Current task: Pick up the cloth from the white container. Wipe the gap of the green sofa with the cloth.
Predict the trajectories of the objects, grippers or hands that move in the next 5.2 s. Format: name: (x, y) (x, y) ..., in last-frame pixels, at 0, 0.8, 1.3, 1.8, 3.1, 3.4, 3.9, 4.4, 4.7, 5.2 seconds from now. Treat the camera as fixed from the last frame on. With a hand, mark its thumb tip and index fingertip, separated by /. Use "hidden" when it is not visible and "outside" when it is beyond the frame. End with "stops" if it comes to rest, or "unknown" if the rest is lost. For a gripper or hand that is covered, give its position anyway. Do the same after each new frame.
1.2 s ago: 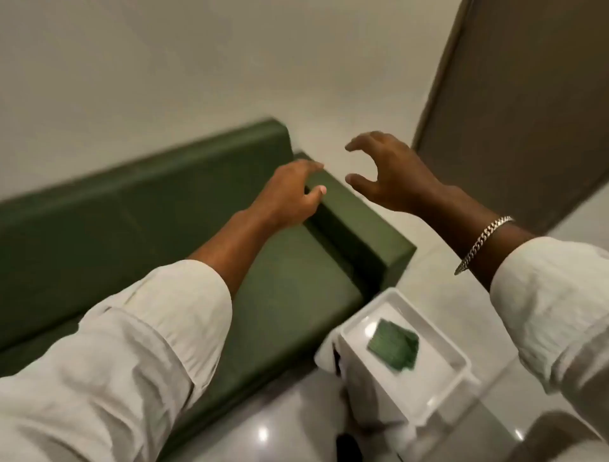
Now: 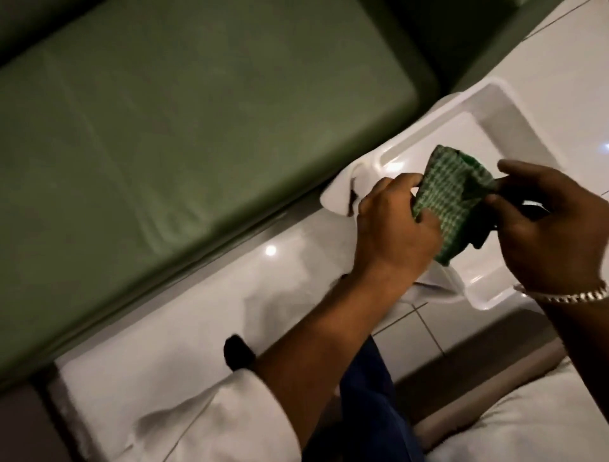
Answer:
green checkered cloth: (455, 200) (281, 230) (279, 227) (280, 227) (255, 254) (258, 261) (259, 260) (234, 266) (211, 280) (200, 281)
left hand: (422, 212)/(424, 187) (251, 256)/(259, 241) (240, 243)/(264, 221) (238, 238)/(262, 218) (256, 246)/(283, 226) (246, 228)/(271, 209) (227, 251)/(252, 231) (230, 261)/(257, 239) (221, 268)/(247, 247) (200, 280)/(226, 257)
right hand: (494, 193)/(501, 156) (283, 242)/(287, 239) (262, 231)/(282, 223) (261, 230)/(281, 220) (241, 245)/(260, 234) (242, 242)/(264, 233) (249, 237)/(267, 229) (227, 252)/(248, 243) (202, 269)/(225, 263) (193, 271)/(216, 262)

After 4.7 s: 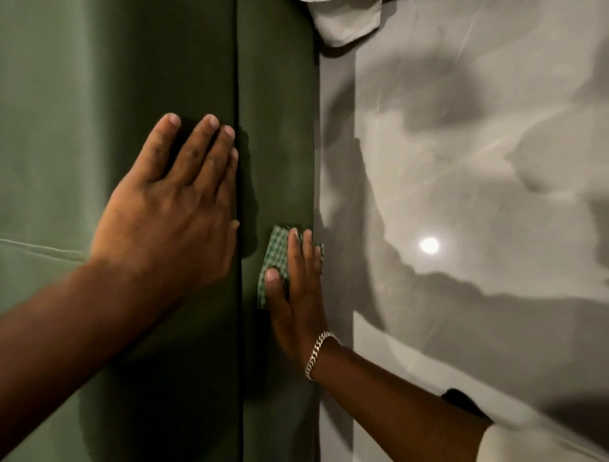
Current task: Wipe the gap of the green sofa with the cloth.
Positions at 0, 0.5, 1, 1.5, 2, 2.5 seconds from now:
green checkered cloth: (287, 264) (280, 282) (289, 305) (288, 105) (288, 197) hidden
left hand: (246, 210)/(238, 131) (240, 269)/(229, 185) (231, 251)/(217, 168) (237, 168)/(221, 72) (232, 155)/(230, 89) unknown
right hand: (269, 269)/(296, 230) (265, 287)/(292, 248) (277, 309)/(304, 281) (284, 113)/(294, 86) (288, 209)/(283, 180) unknown

